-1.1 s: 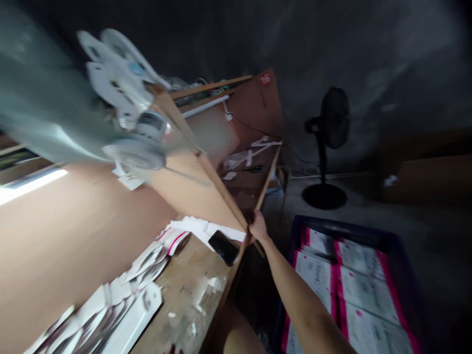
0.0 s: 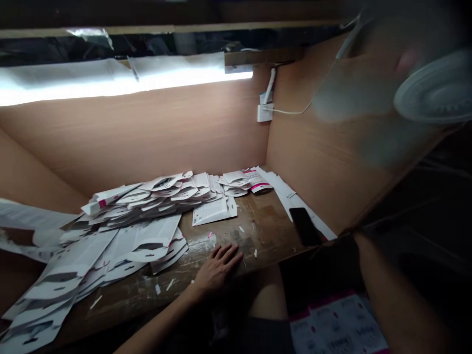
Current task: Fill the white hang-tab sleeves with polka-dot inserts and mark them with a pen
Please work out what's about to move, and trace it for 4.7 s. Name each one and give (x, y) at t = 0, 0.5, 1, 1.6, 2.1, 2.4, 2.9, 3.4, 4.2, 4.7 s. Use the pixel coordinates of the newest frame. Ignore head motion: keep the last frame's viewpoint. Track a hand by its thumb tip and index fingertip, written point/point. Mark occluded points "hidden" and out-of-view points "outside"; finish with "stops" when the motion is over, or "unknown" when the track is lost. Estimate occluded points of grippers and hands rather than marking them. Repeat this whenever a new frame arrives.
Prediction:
black pen: hidden hidden (245, 232) (239, 233) (233, 241) (231, 272) (225, 270) (230, 256) (242, 249) (260, 233)
white hang-tab sleeve: (215, 210) (218, 213) (222, 242) (221, 241) (219, 241) (214, 248) (209, 251) (213, 247) (215, 248) (234, 248)
white hang-tab sleeve: (155, 239) (155, 239) (155, 239) (155, 239) (155, 239) (155, 239) (155, 239) (158, 238) (181, 270) (214, 240)
left hand: (233, 279)/(243, 256) (227, 220)/(222, 210) (229, 243)/(232, 228) (228, 241)/(233, 228) (225, 240)/(228, 230) (219, 251)/(219, 245) (212, 286)/(216, 259) (172, 251)/(167, 232) (170, 301)/(181, 276) (223, 269)/(222, 246)

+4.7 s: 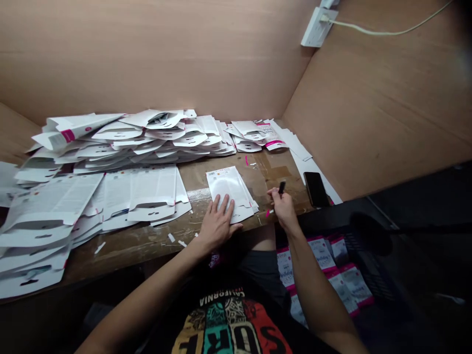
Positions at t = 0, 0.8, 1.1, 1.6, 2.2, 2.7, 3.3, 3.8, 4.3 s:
black pen: (280, 192) (258, 196) (251, 197) (246, 217) (246, 208) (268, 198) (256, 198) (255, 195) (249, 193)
white hang-tab sleeve: (153, 194) (153, 194) (153, 194) (153, 194) (153, 195) (172, 221) (227, 199) stops
left hand: (237, 222)/(235, 201) (237, 216)/(237, 203) (238, 220)/(234, 205) (235, 241)/(232, 216) (178, 220)/(165, 198) (166, 255)/(174, 237) (230, 222)/(230, 210) stops
right hand: (272, 186)/(267, 195) (245, 200)/(248, 201) (244, 203)/(245, 203) (250, 241)/(246, 222) (241, 212)/(246, 207) (271, 190)/(262, 200) (246, 197)/(247, 200) (246, 196)/(247, 200) (239, 194)/(242, 198)

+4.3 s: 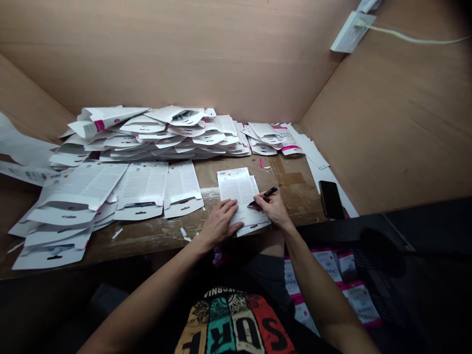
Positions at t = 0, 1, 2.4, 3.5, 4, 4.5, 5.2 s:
black pen: (263, 197) (267, 193) (255, 228) (249, 217) (290, 204) (277, 206) (255, 213)
white hang-tab sleeve: (239, 201) (239, 201) (238, 210) (236, 205) hidden hidden hidden
white hang-tab sleeve: (182, 189) (182, 189) (182, 189) (186, 213) (246, 204) stops
left hand: (243, 223)/(241, 208) (242, 223)/(240, 208) (237, 239)/(239, 229) (184, 241)/(196, 223) (252, 233)/(254, 215) (245, 219)/(249, 212) (245, 221)/(249, 210)
right hand: (254, 196)/(255, 201) (257, 195)/(258, 203) (251, 237)/(250, 227) (243, 222)/(251, 217) (282, 198)/(277, 205) (262, 206)/(263, 211) (260, 214)/(255, 213)

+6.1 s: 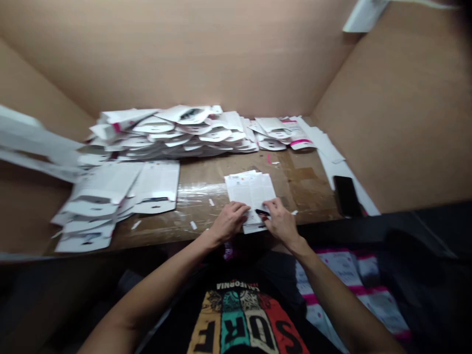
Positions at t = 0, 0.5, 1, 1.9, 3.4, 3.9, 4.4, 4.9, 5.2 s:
black pen: (263, 213) (281, 210) (248, 232) (304, 203) (256, 205) (264, 210) (263, 221) (279, 207) (273, 201)
white hang-tab sleeve: (157, 187) (181, 221) (182, 200) (249, 196) (246, 195) (248, 199) (249, 200) (250, 202) (256, 197)
left hand: (247, 216)/(252, 210) (180, 253)/(191, 230) (170, 211)/(173, 215) (255, 216)/(257, 202) (246, 210)/(253, 200) (254, 239)/(251, 212) (250, 224)/(248, 217) (252, 242)/(256, 215) (253, 226)/(259, 212)
right hand: (265, 216)/(265, 209) (275, 209)/(279, 203) (237, 226)/(233, 229) (296, 201)/(286, 206) (261, 212)/(260, 214) (261, 216)/(262, 211) (261, 229)/(260, 218) (275, 208)/(280, 207) (266, 201)/(272, 204)

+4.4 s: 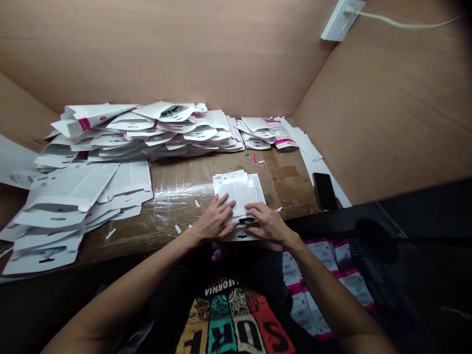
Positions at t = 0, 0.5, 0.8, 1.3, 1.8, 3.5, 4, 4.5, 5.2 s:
black pen: (249, 220) (264, 205) (257, 199) (247, 188) (317, 135) hidden (264, 170) (266, 179) (268, 192)
white hang-tab sleeve: (234, 200) (235, 202) (241, 197) (229, 185) (293, 146) (292, 124) stops
white hang-tab sleeve: hidden hidden hidden hidden hidden (254, 128) (254, 128) (246, 154) (236, 189)
white hang-tab sleeve: hidden hidden hidden hidden hidden hidden (213, 174) (194, 177) (183, 179)
bunch of white hang-tab sleeves: hidden hidden hidden hidden (125, 185) hidden (154, 194) stops
left hand: (236, 224)/(234, 217) (238, 242)/(242, 214) (239, 225)/(244, 211) (206, 184)/(199, 175) (212, 192)/(210, 186) unknown
right hand: (247, 228)/(246, 217) (260, 206)/(265, 205) (251, 200)/(257, 203) (240, 196)/(238, 187) (299, 144)/(299, 140) (276, 144)/(272, 141) (259, 156)/(257, 159) unknown

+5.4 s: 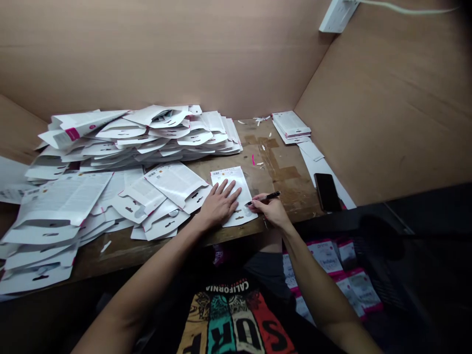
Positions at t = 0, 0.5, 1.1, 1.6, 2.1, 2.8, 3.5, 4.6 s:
black pen: (263, 199) (263, 198) (252, 242) (237, 216) (281, 197) (243, 209) (247, 207) (241, 208)
white hang-tab sleeve: (233, 196) (233, 196) (230, 201) (226, 204) (263, 178) stops
white hang-tab sleeve: (178, 187) (178, 187) (178, 187) (178, 187) (212, 206) (214, 209) (212, 209) (210, 209)
left hand: (237, 203)/(241, 190) (237, 203)/(241, 191) (234, 232)/(229, 213) (226, 224)/(228, 222) (215, 213)/(218, 200) (220, 221)/(226, 207) (223, 263)/(226, 259) (211, 229)/(215, 225)
right hand: (250, 201)/(253, 200) (252, 203)/(253, 204) (246, 257)/(244, 243) (241, 224)/(238, 215) (268, 197)/(263, 199) (232, 211)/(235, 214) (236, 208)/(237, 211) (229, 211)/(233, 213)

